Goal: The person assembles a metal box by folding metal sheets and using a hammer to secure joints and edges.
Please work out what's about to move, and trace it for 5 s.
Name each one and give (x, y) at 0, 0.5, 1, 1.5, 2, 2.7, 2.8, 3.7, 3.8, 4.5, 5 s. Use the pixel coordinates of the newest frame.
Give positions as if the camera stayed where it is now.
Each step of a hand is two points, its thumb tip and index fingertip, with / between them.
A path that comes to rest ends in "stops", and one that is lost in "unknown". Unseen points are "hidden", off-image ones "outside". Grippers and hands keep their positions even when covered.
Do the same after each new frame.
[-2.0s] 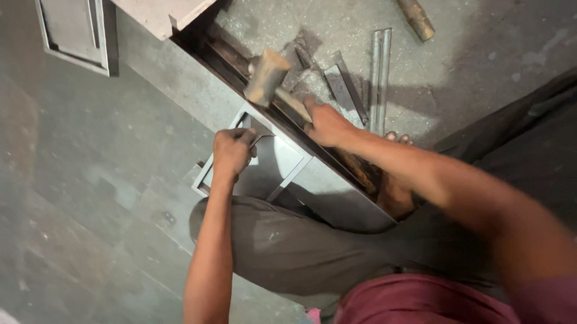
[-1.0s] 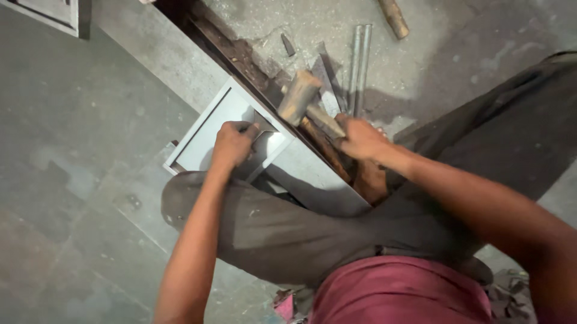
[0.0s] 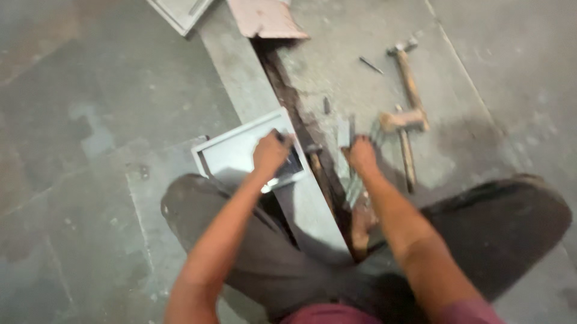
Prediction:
folded sheet metal tray: (248, 155) (242, 155) (228, 149) stops
wide flat steel chisel: (288, 157) (284, 150) (267, 152) (273, 156) (272, 134) (253, 122) (252, 122) (252, 113) (250, 112) (251, 113) (247, 118)
heavy hammer with yellow handle: (316, 167) (316, 167) (316, 167) (318, 184) (233, 222) outside outside (149, 140) (114, 127) (46, 128) (167, 165)
small flat metal strip: (343, 137) (322, 98) (294, 133) stops
left hand: (292, 137)/(281, 142) (285, 131)/(282, 136) (253, 148)/(245, 142) (259, 157)/(246, 152) (266, 129)/(265, 134) (256, 119)/(259, 123) (256, 120)/(259, 122) (254, 112)/(257, 115) (255, 112)/(260, 114) (257, 116)/(260, 119) (257, 122)/(261, 126)
right hand: (343, 148)/(357, 137) (327, 118)/(341, 94) (321, 130)/(326, 128) (327, 156)/(344, 152) (298, 150)/(306, 125) (97, 99)/(52, 56) (98, 86)/(57, 45) (221, 106)/(222, 85) (184, 89)/(191, 62) (130, 104)/(113, 62) (242, 116)/(235, 97)

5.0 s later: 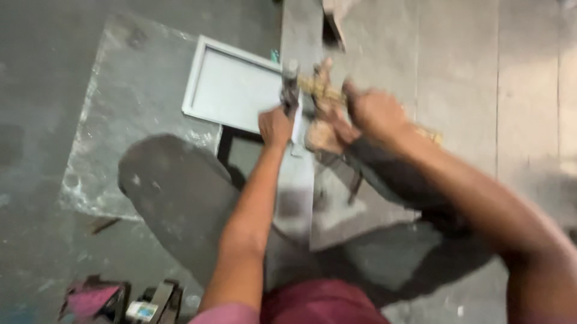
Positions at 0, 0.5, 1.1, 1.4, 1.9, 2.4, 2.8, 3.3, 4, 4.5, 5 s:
wide flat steel chisel: (289, 101) (291, 111) (286, 115) (293, 101) (290, 114) (278, 120) (279, 113) (287, 104) (289, 96) (289, 104) (293, 102)
heavy hammer with yellow handle: (347, 102) (395, 78) (336, 108) (375, 95) (380, 80) (332, 120) (338, 103) (378, 101) (391, 8) (337, 35) (376, 47)
left hand: (300, 111)/(292, 116) (300, 125)/(292, 129) (298, 122)/(290, 123) (299, 111)/(291, 106) (297, 118)/(285, 113) (293, 122)/(287, 128) (296, 118)/(286, 126) (295, 114)/(285, 114) (300, 113)/(294, 117) (301, 112)/(290, 120) (301, 112)/(290, 120)
right hand: (352, 108)/(355, 91) (339, 103)/(348, 86) (334, 123)/(333, 86) (367, 118)/(386, 111) (369, 106)/(390, 101) (338, 123)/(334, 93) (337, 103)/(335, 78) (369, 116)/(386, 112) (376, 47)/outside (336, 69)/(326, 35) (357, 85)/(367, 56)

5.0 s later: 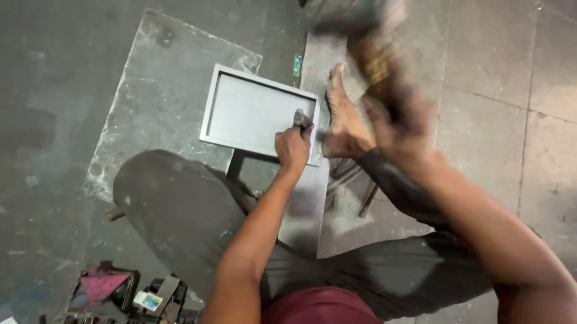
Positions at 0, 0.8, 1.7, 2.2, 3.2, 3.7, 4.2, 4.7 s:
folded sheet metal tray: (260, 114) (260, 114) (276, 134) (272, 128) (259, 124) (276, 127) (260, 135) (267, 120)
wide flat steel chisel: (302, 122) (304, 239) (274, 233) stops
heavy hammer with yellow handle: (380, 76) (330, 162) (351, 111) (314, 164) (329, 195) (348, 202) (357, 153) (337, 128)
left hand: (313, 127)/(302, 134) (300, 228)/(286, 220) (302, 141)/(293, 140) (300, 140)/(293, 138) (247, 161)/(246, 155) (255, 162)/(250, 138) (271, 102)/(247, 111) (271, 101)/(251, 111)
right hand: (363, 110)/(371, 84) (319, 146)/(331, 145) (341, 120)/(359, 91) (318, 144)/(328, 131) (330, 174)/(334, 169) (342, 186)/(349, 178) (349, 156)/(366, 134) (328, 133)/(333, 109)

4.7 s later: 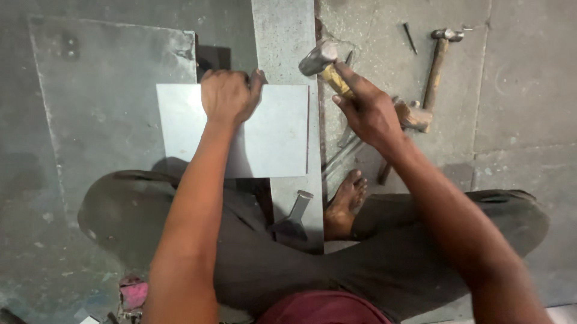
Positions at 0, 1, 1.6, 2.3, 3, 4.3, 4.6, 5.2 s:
folded sheet metal tray: (234, 131) hidden (230, 98) (245, 100) (246, 107) (376, 133) (458, 139) (503, 139)
heavy hammer with yellow handle: (347, 92) (366, 165) (364, 182) (394, 169) (390, 154) (385, 176) stops
pinkish plywood board: outside outside outside outside outside outside outside (301, 85)
right hand: (336, 101)/(338, 66) (355, 159)/(363, 138) (346, 173)/(351, 155) (360, 182)/(358, 167) (383, 152)/(384, 136) (382, 160)/(371, 151) (452, 163)/(447, 152) (495, 172)/(511, 156)

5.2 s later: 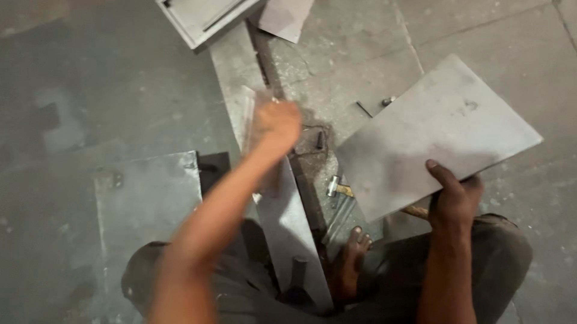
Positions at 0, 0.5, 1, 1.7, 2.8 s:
folded sheet metal tray: (435, 137) (422, 168) (375, 157) (350, 124) (334, 139)
pinkish plywood board: (261, 135) (282, 150) (244, 161) (258, 156) (255, 157)
left hand: (286, 113)/(283, 115) (286, 151)/(287, 135) (311, 134)/(278, 85) (274, 131)/(267, 126) (284, 153)/(257, 132)
right hand: (432, 163)/(448, 149) (436, 176)/(454, 161) (398, 163)/(409, 129) (367, 142)/(365, 131) (345, 153)/(341, 147)

